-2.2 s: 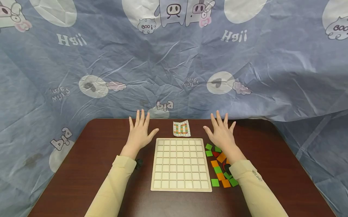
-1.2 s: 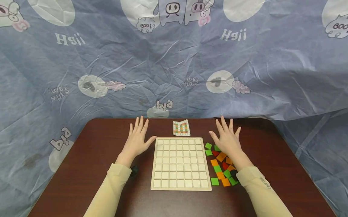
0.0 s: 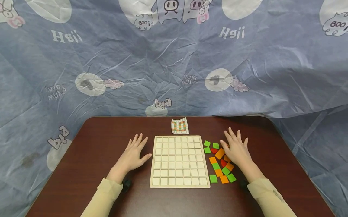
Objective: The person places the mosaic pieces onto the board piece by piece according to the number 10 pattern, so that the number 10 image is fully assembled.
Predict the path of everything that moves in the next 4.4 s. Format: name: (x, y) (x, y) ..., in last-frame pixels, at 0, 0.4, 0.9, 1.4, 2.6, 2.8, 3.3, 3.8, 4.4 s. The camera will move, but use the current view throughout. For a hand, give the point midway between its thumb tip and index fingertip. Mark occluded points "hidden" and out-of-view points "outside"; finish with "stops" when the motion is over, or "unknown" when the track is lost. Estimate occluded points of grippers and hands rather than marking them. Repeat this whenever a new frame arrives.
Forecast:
orange square tile: hidden (224, 145) (224, 145) (224, 145) (224, 146) (224, 145) (223, 143) (206, 139) (166, 142)
left hand: (153, 146) (154, 152) (156, 159) (158, 161) unknown
right hand: (227, 136) (228, 140) (228, 142) (229, 143) (228, 146) (228, 146) (227, 144) (210, 138) (170, 142)

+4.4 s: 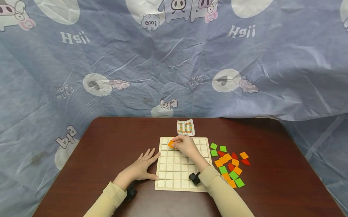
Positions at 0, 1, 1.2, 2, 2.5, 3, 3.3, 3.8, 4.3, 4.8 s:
orange square tile: (171, 144) (164, 147) stops
right hand: (176, 144) (168, 146) (168, 146) (176, 144) (213, 142) (216, 146) (215, 146) (215, 146) (216, 147) (212, 141)

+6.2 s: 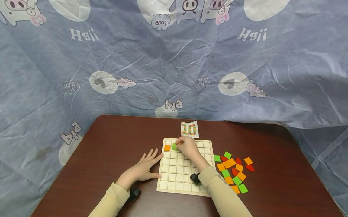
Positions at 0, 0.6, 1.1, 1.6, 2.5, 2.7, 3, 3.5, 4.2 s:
green square tile: (227, 155) (227, 155) (227, 155) (227, 155) (228, 155) (228, 155) (228, 155) (225, 152) (194, 147)
right hand: (178, 146) (178, 148) (198, 142) (224, 147) (231, 155) (231, 155) (231, 155) (228, 152) (199, 147)

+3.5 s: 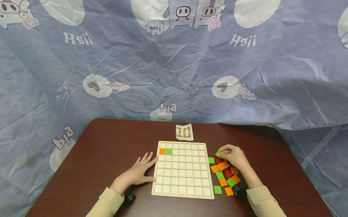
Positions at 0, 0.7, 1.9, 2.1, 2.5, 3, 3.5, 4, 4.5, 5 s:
green square tile: (219, 154) (189, 150) (169, 156) stops
right hand: (222, 154) (194, 149) (173, 156) (173, 157) (173, 157) (189, 149) (217, 151) (228, 159) (228, 165) (229, 166)

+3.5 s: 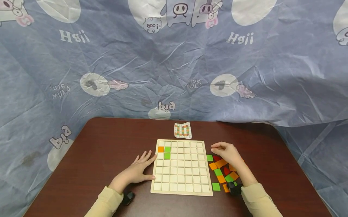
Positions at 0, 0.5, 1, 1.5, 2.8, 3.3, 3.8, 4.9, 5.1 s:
orange square tile: (223, 162) (223, 162) (224, 162) (225, 162) (188, 154) (170, 160) (167, 162) stops
right hand: (215, 149) (226, 156) (226, 163) (227, 164) (192, 154) (174, 160) (171, 162) stops

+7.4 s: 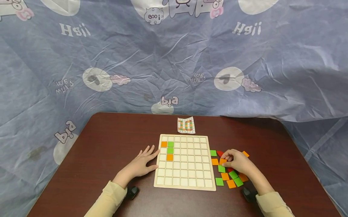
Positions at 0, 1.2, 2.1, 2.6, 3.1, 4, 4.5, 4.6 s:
orange square tile: (223, 162) (183, 155) (169, 163) stops
right hand: (226, 163) (187, 155) (173, 163) (174, 165) (186, 157) (235, 147) (247, 149) (247, 151)

